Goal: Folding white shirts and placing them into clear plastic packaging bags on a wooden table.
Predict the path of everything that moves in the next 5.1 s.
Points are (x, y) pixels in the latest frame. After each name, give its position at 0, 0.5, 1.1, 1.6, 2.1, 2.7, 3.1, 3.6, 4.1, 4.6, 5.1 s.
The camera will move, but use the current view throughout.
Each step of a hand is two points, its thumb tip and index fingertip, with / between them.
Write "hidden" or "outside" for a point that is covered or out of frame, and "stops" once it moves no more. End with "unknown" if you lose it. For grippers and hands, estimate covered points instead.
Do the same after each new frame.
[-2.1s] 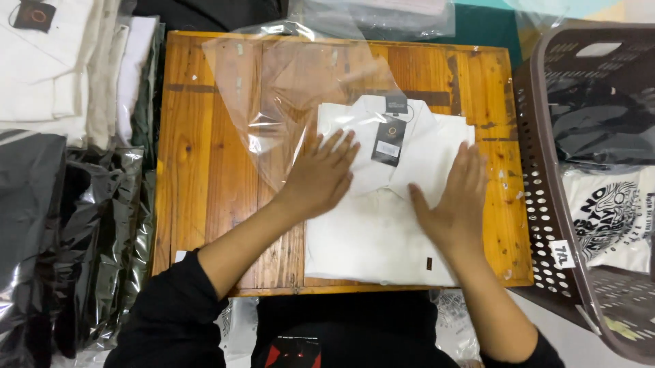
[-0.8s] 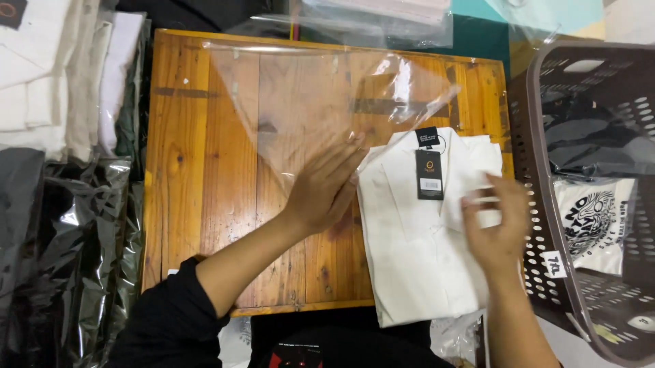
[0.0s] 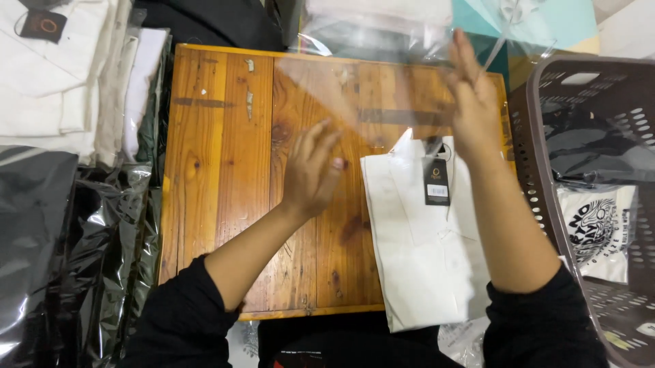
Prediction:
folded white collared shirt with black tag: (440, 233) (440, 233) (440, 233) (438, 230) (416, 237) (404, 226) (409, 206) (406, 200) (400, 199) (395, 198) (395, 198)
clear plastic packaging bag: (379, 72) (349, 90) (326, 112) (288, 91) (294, 90) (305, 95) (308, 94) (305, 107) (306, 122) (309, 123) (311, 119)
left hand: (337, 161)/(340, 133) (288, 136)/(266, 89) (335, 170)/(319, 159) (336, 171)/(339, 138) (339, 166)/(350, 137) (351, 202)/(365, 156) (348, 199)/(365, 158) (349, 197)/(359, 146) (328, 165)/(351, 136) (324, 159)/(349, 135) (314, 156)/(326, 136)
right hand: (453, 92)/(461, 38) (355, 156)/(325, 157) (467, 182)/(499, 161) (468, 187)/(486, 192) (421, 192)/(426, 183) (406, 160)/(423, 138) (423, 141)/(445, 124) (341, 261)/(343, 206) (352, 227)/(351, 204) (345, 224)/(343, 205) (360, 216)/(355, 199)

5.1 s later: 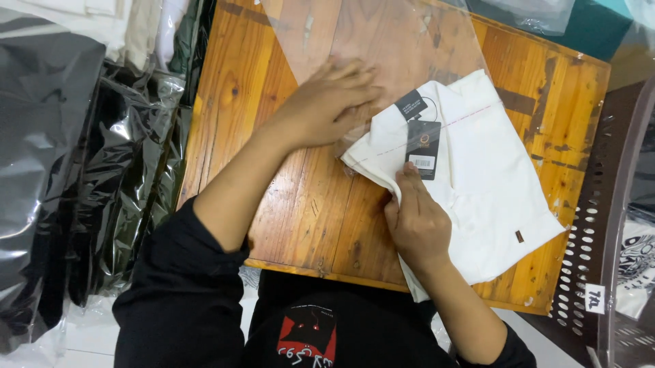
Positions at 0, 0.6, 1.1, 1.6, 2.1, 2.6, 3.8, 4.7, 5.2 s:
folded white collared shirt with black tag: (452, 184) (447, 183) (442, 183) (431, 186) (429, 180) (438, 178) (441, 191) (393, 190) (413, 161)
clear plastic packaging bag: (381, 66) (374, 66) (368, 49) (368, 38) (372, 38) (380, 64) (421, 118) (408, 127) (439, 96)
left hand: (369, 112)/(386, 91) (340, 166)/(369, 100) (385, 153)/(404, 93) (394, 158)/(397, 111) (331, 148)/(332, 155) (337, 171)/(340, 181) (369, 193)/(359, 194) (336, 179)/(323, 152) (347, 142)/(330, 114)
right hand: (403, 193)/(401, 173) (369, 198)/(370, 175) (389, 199)/(403, 160) (486, 92)/(488, 79) (490, 86)/(485, 77) (497, 110)/(491, 96) (516, 170)/(502, 168) (476, 218)/(479, 198) (497, 191)/(510, 171)

